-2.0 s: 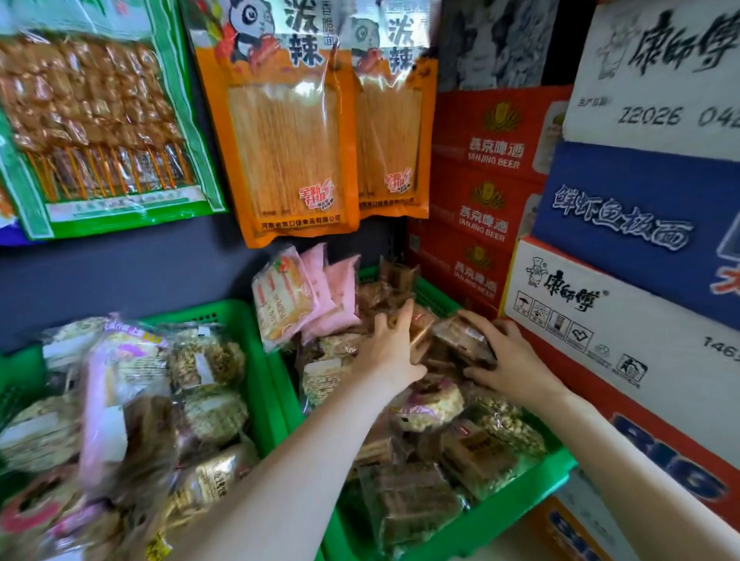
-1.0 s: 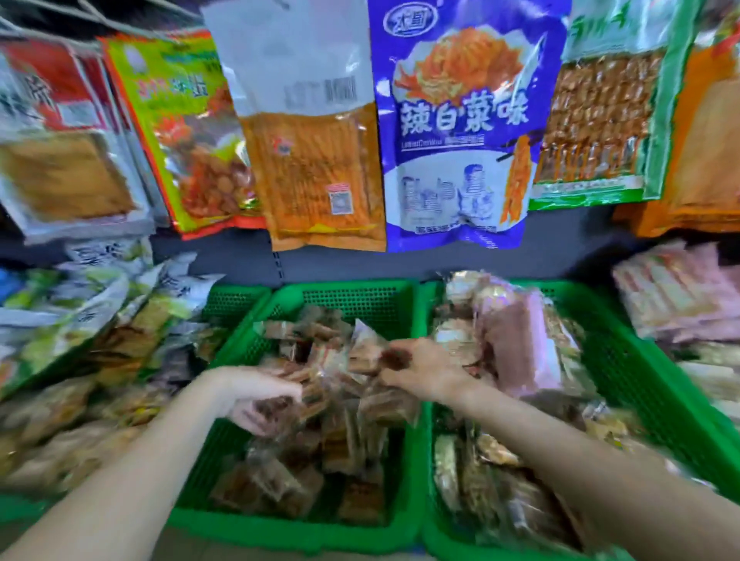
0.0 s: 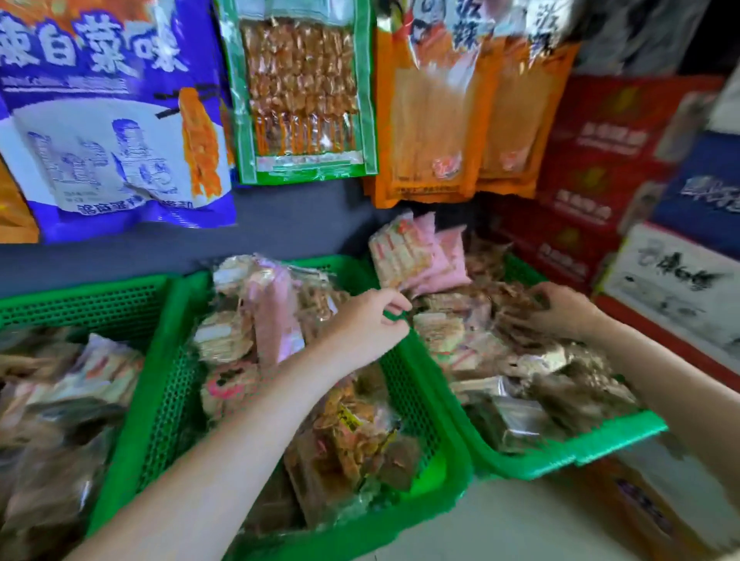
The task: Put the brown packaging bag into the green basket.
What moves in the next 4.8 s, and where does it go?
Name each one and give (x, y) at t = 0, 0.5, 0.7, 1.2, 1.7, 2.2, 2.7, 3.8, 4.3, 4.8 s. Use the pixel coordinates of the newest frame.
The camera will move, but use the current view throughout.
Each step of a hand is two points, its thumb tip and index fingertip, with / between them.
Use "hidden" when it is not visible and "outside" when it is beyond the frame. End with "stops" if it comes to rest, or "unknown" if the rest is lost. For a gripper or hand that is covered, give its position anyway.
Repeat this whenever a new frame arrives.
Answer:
brown wrapped cake pack: (520, 308) (478, 289) (442, 285) (402, 290) (354, 279) outside outside hidden hidden hidden
pair of brown cake packs: hidden hidden (493, 273) (474, 269) (502, 223) (65, 377) outside outside hidden hidden
pink sandwich toast pack: (102, 370) (102, 370) (102, 370) (102, 370) (102, 370) (102, 370) (102, 370) (115, 295) (172, 316) (324, 324)
pink sandwich toast pack: outside outside outside outside outside outside outside (65, 362) (20, 353) (273, 291)
left hand: (401, 323)/(412, 309) (466, 312)/(468, 247) (445, 298)/(438, 273) (407, 303)/(403, 283) (366, 298)/(359, 280) outside outside (17, 384)/outside outside (281, 267)/(283, 263)
right hand: (518, 315)/(527, 300) (482, 282)/(478, 279) (479, 261)/(479, 244) (459, 290)/(462, 256) (516, 215)/(505, 177) (117, 362)/(109, 328) (28, 378)/(6, 390) (127, 290)/(140, 246) (199, 320)/(196, 288) (344, 302)/(329, 286)

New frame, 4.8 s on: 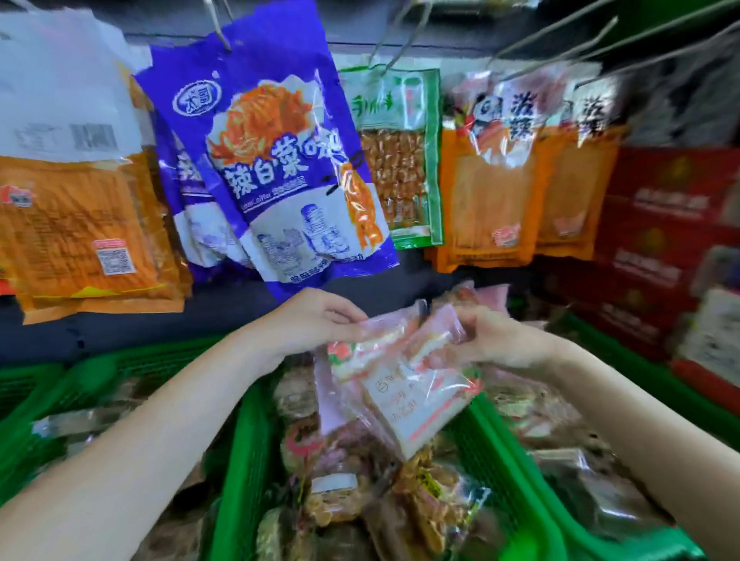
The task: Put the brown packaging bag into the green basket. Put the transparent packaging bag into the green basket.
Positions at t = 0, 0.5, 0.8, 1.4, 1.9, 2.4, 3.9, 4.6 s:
pink sandwich toast pack: (416, 387) (655, 297) (660, 366) (645, 366) stops
pink sandwich toast pack: (361, 353) (495, 316) (484, 311) (466, 308) (466, 309) (465, 320) stops
brown wrapped cake pack: (560, 309) (560, 309) (560, 309) (550, 307) (552, 314) (569, 291) (465, 380) (128, 414)
brown wrapped cake pack: (553, 454) (553, 454) (553, 454) (553, 454) (553, 454) (553, 454) (555, 424) (234, 415)
left hand: (372, 333)/(373, 330) (501, 317)/(508, 306) (554, 369)/(562, 341) (513, 346)/(523, 335) (522, 356)/(529, 342) (567, 299)/(517, 264) (460, 364)/(443, 345) (127, 391)/(117, 400)
right hand: (428, 366)/(415, 351) (648, 283)/(666, 275) (647, 362)/(681, 341) (555, 353)/(535, 314) (547, 328)/(561, 322) (587, 281)/(578, 283) (554, 446)/(558, 396) (235, 387)/(255, 383)

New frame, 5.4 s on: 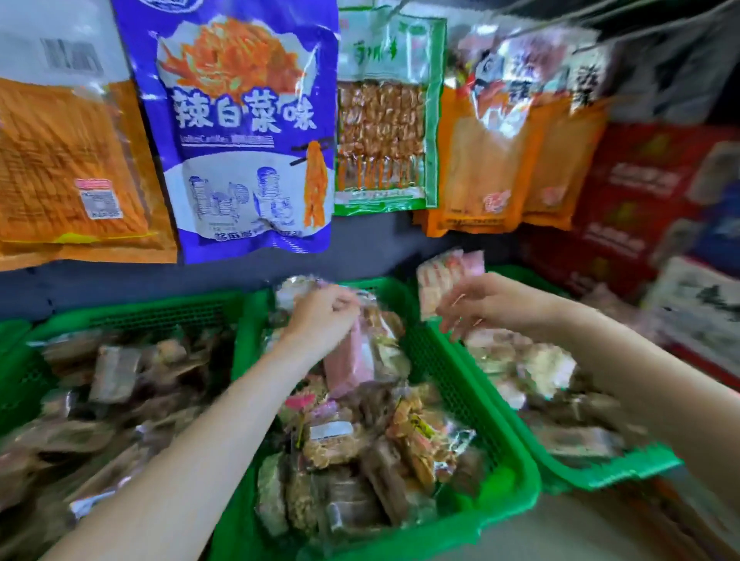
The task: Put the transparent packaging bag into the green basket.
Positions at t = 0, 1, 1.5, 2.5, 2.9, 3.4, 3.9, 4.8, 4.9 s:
brown wrapped cake pack: hidden (497, 360) (493, 360) (456, 342) (398, 336) (95, 358) hidden hidden hidden
brown wrapped cake pack: (560, 444) (560, 444) (544, 438) (548, 339) (482, 251) (190, 311) hidden hidden hidden
left hand: (349, 309)/(363, 308) (503, 347)/(493, 329) (495, 347)/(488, 331) (458, 327)/(452, 318) (400, 330)/(395, 305) (99, 368)/(92, 357) (219, 325)/(237, 314) (536, 357)/(527, 330) (544, 366)/(541, 339)
right hand: (452, 317)/(441, 318) (584, 422)/(570, 384) (556, 465)/(533, 401) (548, 364)/(533, 332) (478, 284)/(484, 242) (167, 347)/(198, 299) (300, 333)/(293, 319) (564, 343)/(572, 337) (580, 338)/(580, 331)

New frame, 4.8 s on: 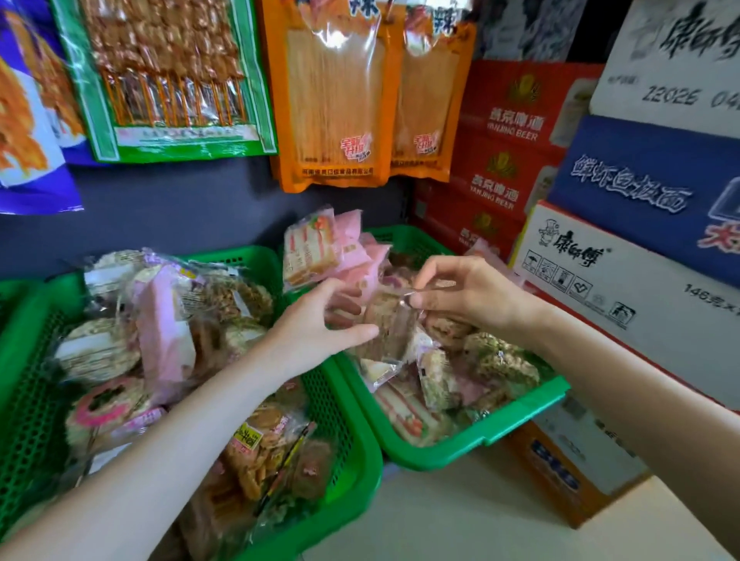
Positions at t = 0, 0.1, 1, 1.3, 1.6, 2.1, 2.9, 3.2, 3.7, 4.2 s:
pink sandwich toast pack: (317, 246) (317, 246) (317, 246) (317, 246) (317, 246) (317, 246) (320, 233) (321, 235) (301, 239) (265, 247)
brown wrapped cake pack: (387, 324) (389, 320) (320, 313) outside outside hidden hidden hidden hidden hidden
brown wrapped cake pack: hidden hidden (382, 320) (117, 263) outside hidden hidden hidden hidden hidden
brown wrapped cake pack: hidden hidden hidden hidden hidden hidden (396, 258) (395, 239) (233, 266) outside
left hand: (380, 327)/(369, 296) (387, 336)/(384, 306) (322, 310)/(319, 311) outside/(28, 337) outside (16, 278)/(37, 280) (346, 266)/(362, 245) (344, 268)/(364, 245) (233, 294)/(223, 296) outside
right hand: (403, 309)/(412, 300) (422, 300)/(422, 292) (398, 284)/(402, 290) (144, 227)/(149, 206) outside (180, 282)/(151, 284) (394, 258)/(398, 252) (395, 227)/(401, 223) (248, 267)/(249, 229) (18, 378)/outside

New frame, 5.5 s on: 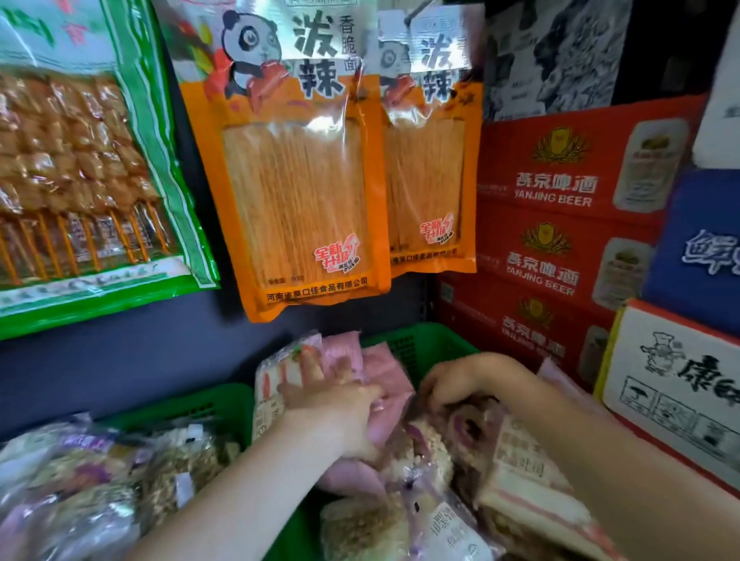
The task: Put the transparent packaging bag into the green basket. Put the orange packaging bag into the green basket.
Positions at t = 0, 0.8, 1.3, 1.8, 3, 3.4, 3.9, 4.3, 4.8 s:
pink sandwich toast pack: (543, 480) (543, 480) (599, 500) (475, 317) (443, 401) stops
pink sandwich toast pack: (301, 376) (308, 393) stops
bunch of clear-wrapped grain cakes: hidden (514, 511) (514, 511) (514, 511) outside outside outside hidden outside
left hand: (381, 458)/(386, 384) (374, 462)/(391, 395) (393, 530)/(420, 464) (364, 495)/(398, 462) outside/(469, 517) outside/(472, 548) outside outside outside
right hand: (433, 413)/(422, 413) (491, 391)/(460, 375) (558, 495)/(493, 386) (469, 312)/(457, 251) (565, 493)/(531, 410) outside/(558, 557) (566, 559)/(520, 480) (235, 492)/(254, 426) (158, 542)/(94, 466)

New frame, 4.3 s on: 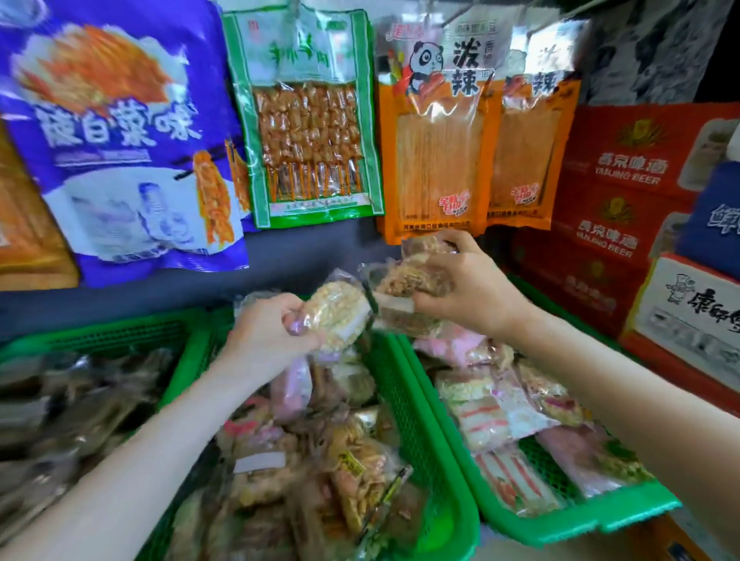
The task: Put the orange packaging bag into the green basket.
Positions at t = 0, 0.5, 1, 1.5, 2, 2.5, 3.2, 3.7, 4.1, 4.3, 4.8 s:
round rice cake in clear wrapper: (335, 315) (224, 361) (239, 372) hidden hidden hidden hidden hidden hidden hidden hidden
bunch of clear-wrapped grain cakes: (407, 289) (284, 333) (277, 350) stops
pink sandwich toast pack: (291, 387) (291, 387) (291, 387) (272, 370) (454, 253) (474, 335) stops
brown wrapped cake pack: hidden hidden (279, 384) (279, 384) (279, 384) (274, 386) (191, 354) outside (37, 369) stops
brown wrapped cake pack: hidden hidden hidden hidden hidden (307, 429) (278, 342) (143, 337) (117, 323) stops
left hand: (332, 336)/(310, 331) (215, 379)/(210, 328) (268, 390)/(249, 333) (245, 378)/(266, 343) (300, 401)/(300, 345) (291, 415)/(285, 350) (211, 369)/(183, 335) (14, 363)/(5, 387) outside/(15, 366) (112, 401)/(131, 397) outside/(257, 508)
right hand: (413, 299)/(417, 278) (339, 347)/(305, 305) (285, 341)/(292, 347) (242, 408)/(267, 352) (467, 263)/(486, 244) (303, 401)/(306, 403) (264, 316)/(288, 324) (134, 327)/(145, 325) (125, 344)/(118, 339) (190, 371)/(167, 377) (336, 551)/(291, 477)

